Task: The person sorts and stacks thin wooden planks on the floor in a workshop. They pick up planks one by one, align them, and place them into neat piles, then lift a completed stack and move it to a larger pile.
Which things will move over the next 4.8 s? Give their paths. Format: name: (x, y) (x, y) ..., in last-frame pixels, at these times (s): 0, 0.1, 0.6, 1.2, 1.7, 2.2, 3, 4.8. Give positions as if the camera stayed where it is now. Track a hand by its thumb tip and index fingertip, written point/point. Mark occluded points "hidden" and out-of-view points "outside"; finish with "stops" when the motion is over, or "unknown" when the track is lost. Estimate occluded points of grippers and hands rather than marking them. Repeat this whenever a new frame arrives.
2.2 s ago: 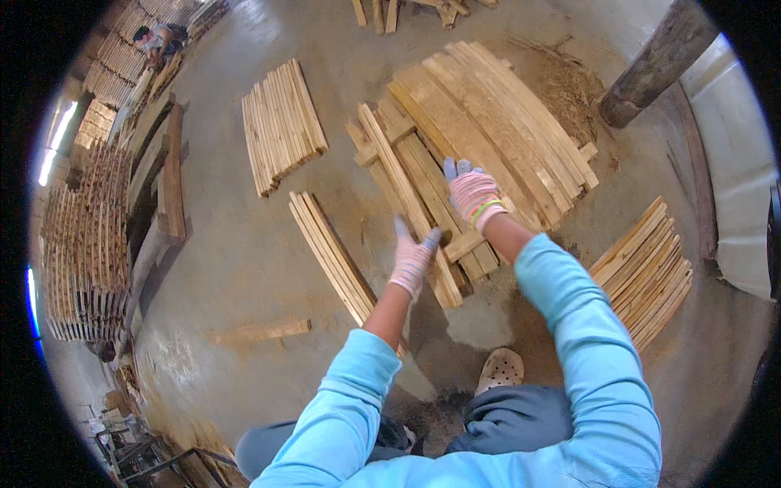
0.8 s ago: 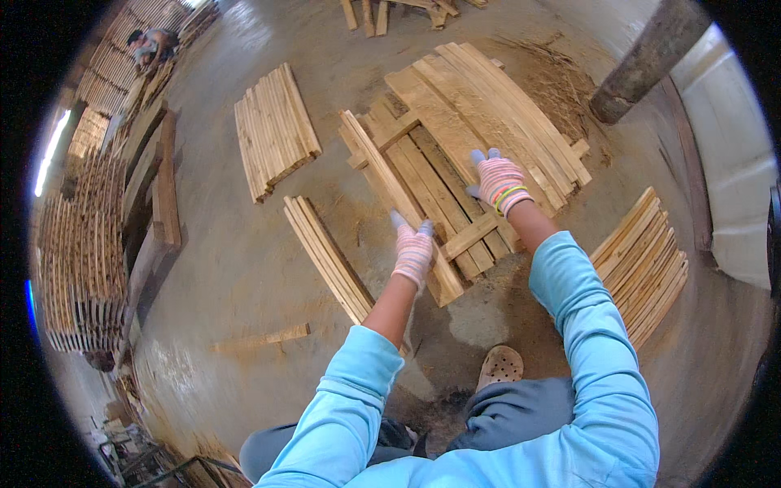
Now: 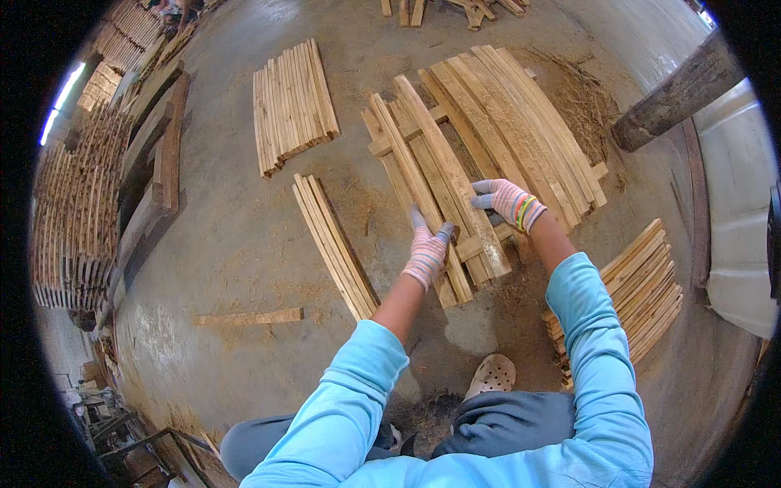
wide pale wooden plank: (454, 173) (463, 167) (602, 260) hidden hidden hidden hidden hidden
tan wooden plank: (483, 149) (483, 149) (483, 149) (480, 154) (591, 198) (602, 262) hidden hidden
thin tan wooden plank: (502, 139) (502, 139) (502, 139) (502, 139) (502, 139) (502, 139) (495, 147) (255, 237)
left hand: (450, 225)/(416, 205) (449, 226)/(413, 207) (441, 223)/(405, 202) (447, 224)/(409, 207) (437, 221)/(402, 204) (440, 221)/(405, 204) (443, 219)/(405, 200) (272, 242)/(268, 236)
right hand: (467, 199)/(466, 188) (472, 198)/(471, 186) (578, 273)/(588, 264) (480, 189)/(490, 171) (583, 219)/(600, 193) (582, 262)/(590, 259) (526, 229)/(541, 219) (384, 295)/(387, 277)

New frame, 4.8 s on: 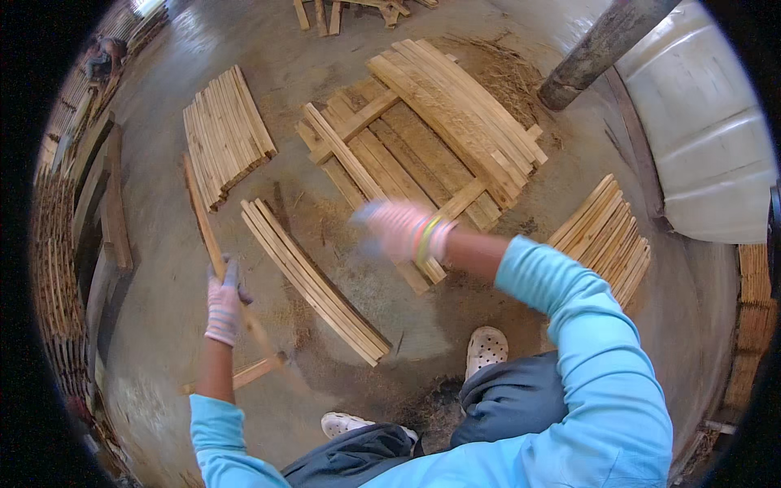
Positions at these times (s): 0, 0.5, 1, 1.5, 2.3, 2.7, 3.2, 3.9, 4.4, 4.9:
thin tan wooden plank: (220, 266) (247, 380) (247, 388) stops
light wooden plank: (448, 128) (447, 126) (440, 135) (561, 170) hidden hidden hidden hidden hidden hidden
dark bark-edged plank: hidden hidden (459, 128) (459, 128) (437, 121) (433, 137) (421, 150) (524, 141) (558, 175) (461, 133)
left hand: (237, 269)/(231, 265) (262, 385)/(247, 363) (401, 219)/(356, 205) (390, 201)/(352, 195) (401, 201)/(360, 194) (401, 199)/(358, 192) (401, 201)/(361, 192) (398, 208)/(358, 199) (418, 204)/(366, 182) (473, 251)/(461, 232)
right hand: (363, 291)/(362, 273) (490, 164)/(485, 155) (466, 173)/(458, 165) (538, 218)/(544, 204) (451, 166)/(456, 151) (449, 177)/(449, 162) (435, 185)/(439, 170) (505, 150)/(508, 129) (540, 198)/(548, 183) (476, 288)/(461, 277)

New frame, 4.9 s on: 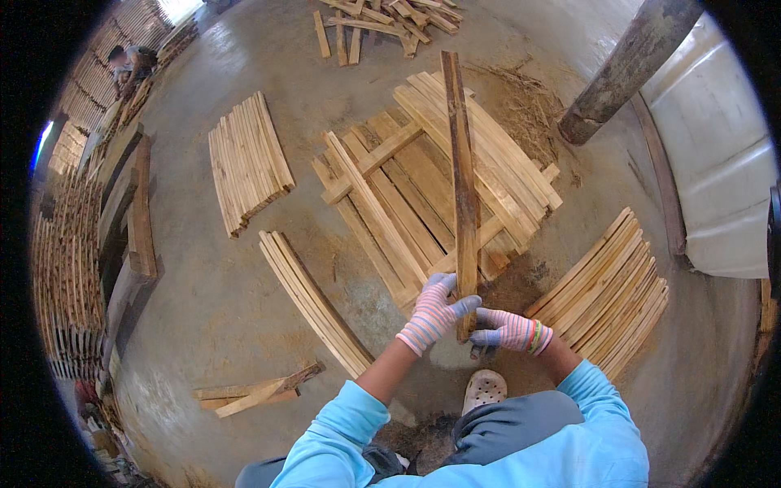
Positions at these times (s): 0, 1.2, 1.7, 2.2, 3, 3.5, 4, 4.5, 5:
long pale wooden plank: (377, 212) (385, 222) (385, 223) (384, 230) (383, 232) (382, 227) stops
pale-edged wooden plank: (477, 165) (455, 155) (426, 180) (583, 198) (574, 264) hidden hidden hidden hidden
slim light wooden plank: hidden (469, 165) (469, 165) (469, 165) (469, 165) (461, 165) (449, 173) (232, 290) (255, 392)
flat pale wooden plank: hidden (478, 155) (478, 155) (478, 155) (478, 155) (478, 155) (478, 155) (471, 148) (453, 180)
left hand: (475, 301)/(466, 281) (421, 257)/(382, 236) (414, 256)/(385, 236) (405, 260)/(381, 237) (402, 262)/(373, 238) (407, 261)/(372, 236) (403, 245)/(366, 228) (239, 296)/(234, 291) (249, 404)/(243, 386)
right hand: (472, 339)/(461, 325) (481, 230)/(492, 206) (462, 228)/(459, 227) (539, 279)/(566, 254) (569, 255)/(573, 250) (513, 232)/(519, 202) (478, 240)/(478, 232) (527, 217)/(519, 187) (490, 234)/(485, 224)

